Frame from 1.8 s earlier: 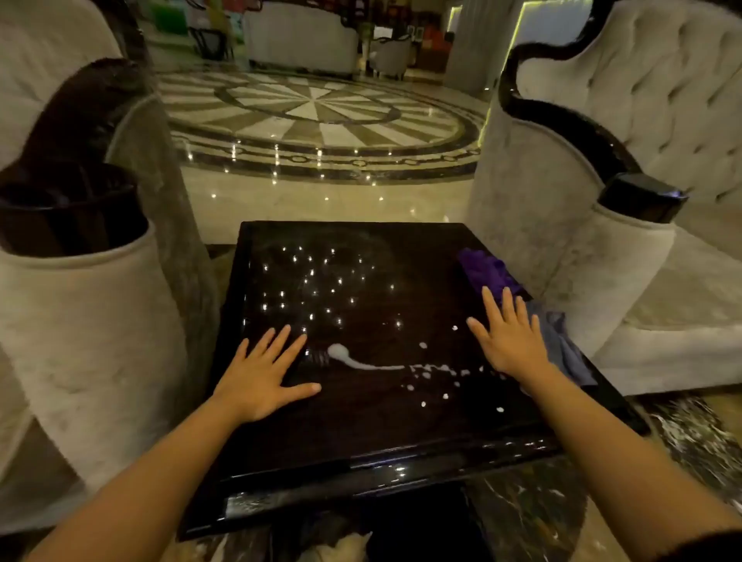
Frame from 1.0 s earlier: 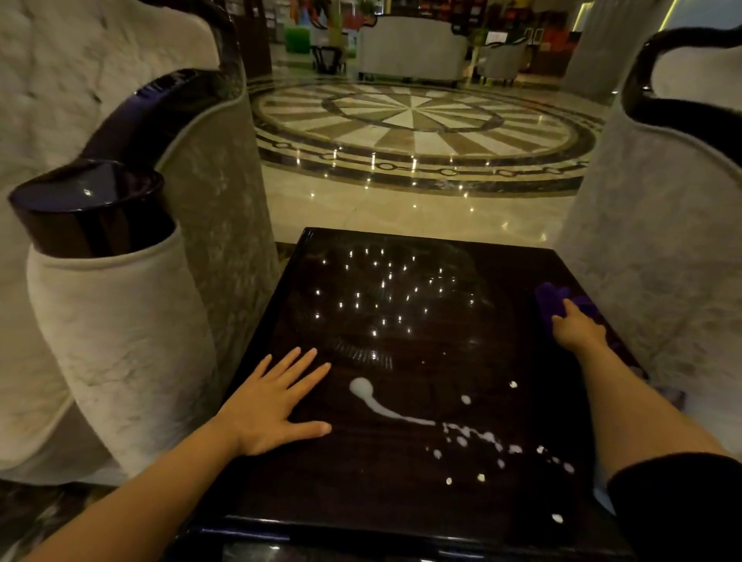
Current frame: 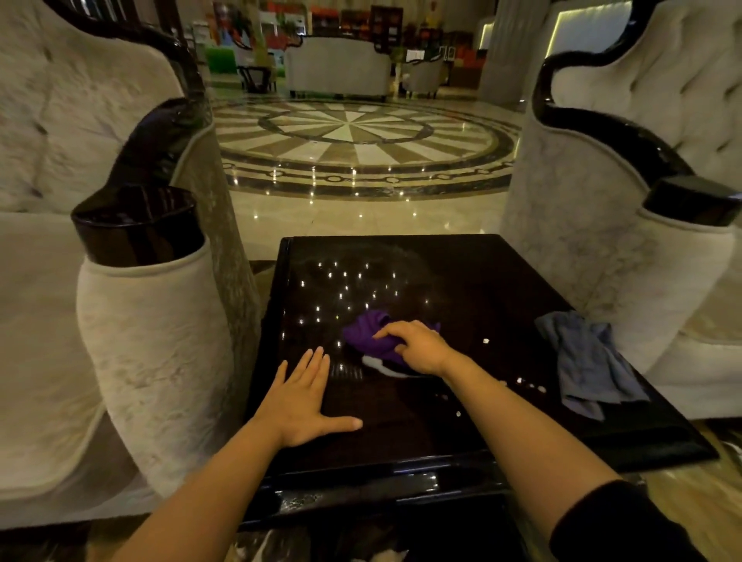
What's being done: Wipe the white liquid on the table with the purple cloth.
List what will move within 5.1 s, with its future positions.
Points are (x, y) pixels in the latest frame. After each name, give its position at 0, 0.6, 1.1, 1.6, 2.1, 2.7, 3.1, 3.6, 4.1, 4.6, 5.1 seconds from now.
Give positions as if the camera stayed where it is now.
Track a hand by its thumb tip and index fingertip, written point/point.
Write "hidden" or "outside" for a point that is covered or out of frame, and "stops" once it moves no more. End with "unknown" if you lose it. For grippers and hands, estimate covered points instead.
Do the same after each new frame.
purple cloth: (376, 337) (386, 417) (427, 480) (513, 326) (502, 323) (435, 395) (393, 476) (529, 345) (529, 359) (473, 407) (411, 477)
left hand: (362, 426)/(328, 349) (361, 442)/(328, 359) (357, 439)/(329, 358) (377, 395)/(362, 348) (376, 399)/(368, 359) (371, 396)/(365, 359) (368, 389)/(365, 355) (368, 388)/(365, 353) (368, 392)/(366, 358) (362, 393)/(360, 358) (364, 384)/(364, 354)
right hand: (402, 346)/(371, 337) (421, 423)/(388, 417) (473, 489)/(436, 478) (529, 338)/(514, 312) (518, 338)/(506, 312) (460, 412)/(426, 393) (423, 484)/(388, 457) (551, 362)/(533, 335) (546, 384)/(534, 351) (480, 428)/(472, 393) (434, 501)/(416, 464)

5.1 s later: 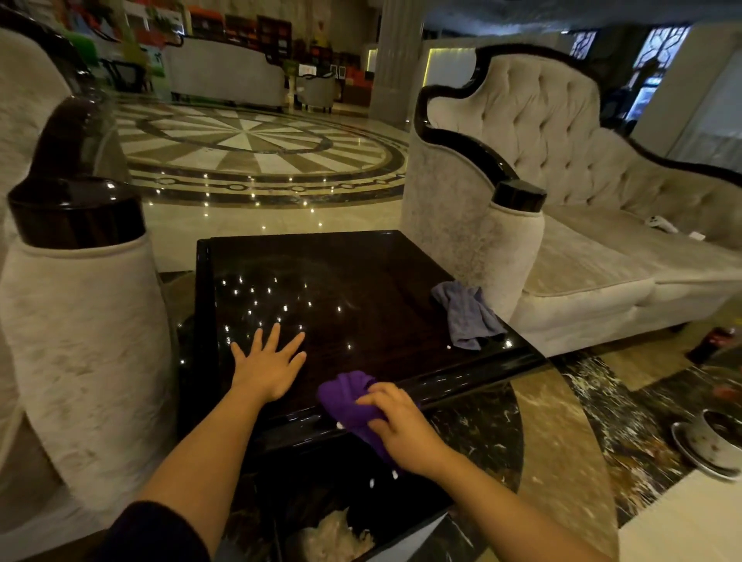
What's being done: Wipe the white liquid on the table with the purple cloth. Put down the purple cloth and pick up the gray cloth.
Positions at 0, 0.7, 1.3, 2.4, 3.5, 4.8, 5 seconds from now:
purple cloth: (351, 404) (444, 340) (377, 401) (390, 385) (420, 384) (408, 255) (417, 262)
left hand: (303, 351)/(299, 329) (302, 350)/(298, 327) (317, 369)/(313, 334) (355, 527)/(373, 449) (351, 467)/(367, 411) (282, 320)/(274, 297) (281, 321)/(272, 298)
right hand: (370, 421)/(353, 399) (449, 344)/(448, 330) (391, 411)/(377, 392) (397, 399)/(394, 375) (433, 377)/(417, 366) (415, 265)/(413, 252) (429, 273)/(429, 258)

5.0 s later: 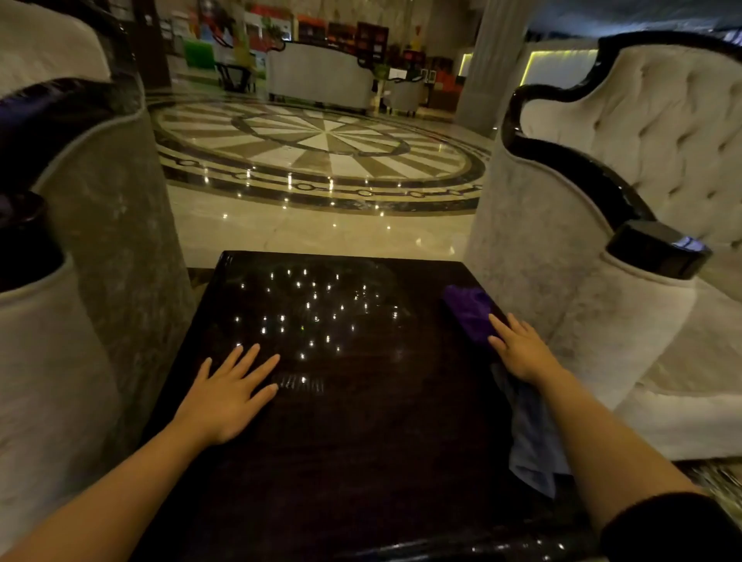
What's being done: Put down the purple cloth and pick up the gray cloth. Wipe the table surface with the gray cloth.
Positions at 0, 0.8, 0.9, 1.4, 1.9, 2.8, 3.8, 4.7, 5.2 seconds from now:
gray cloth: (531, 431) (478, 403) (439, 383) (359, 364) (299, 514) (445, 392) (456, 478) (328, 527) (387, 524)
left hand: (273, 383)/(272, 346) (265, 386)/(268, 345) (260, 393)/(263, 352) (237, 454)/(233, 406) (236, 455)/(232, 408) (235, 451)/(233, 404) (230, 450)/(227, 404) (234, 451)/(229, 405) (239, 447)/(234, 404)
right hand: (490, 337)/(493, 313) (463, 368)/(458, 341) (431, 355)/(427, 328) (341, 350)/(339, 330) (289, 506)/(256, 484) (420, 372)/(429, 347) (448, 425)/(434, 389) (322, 505)/(311, 460) (390, 451)/(376, 405)

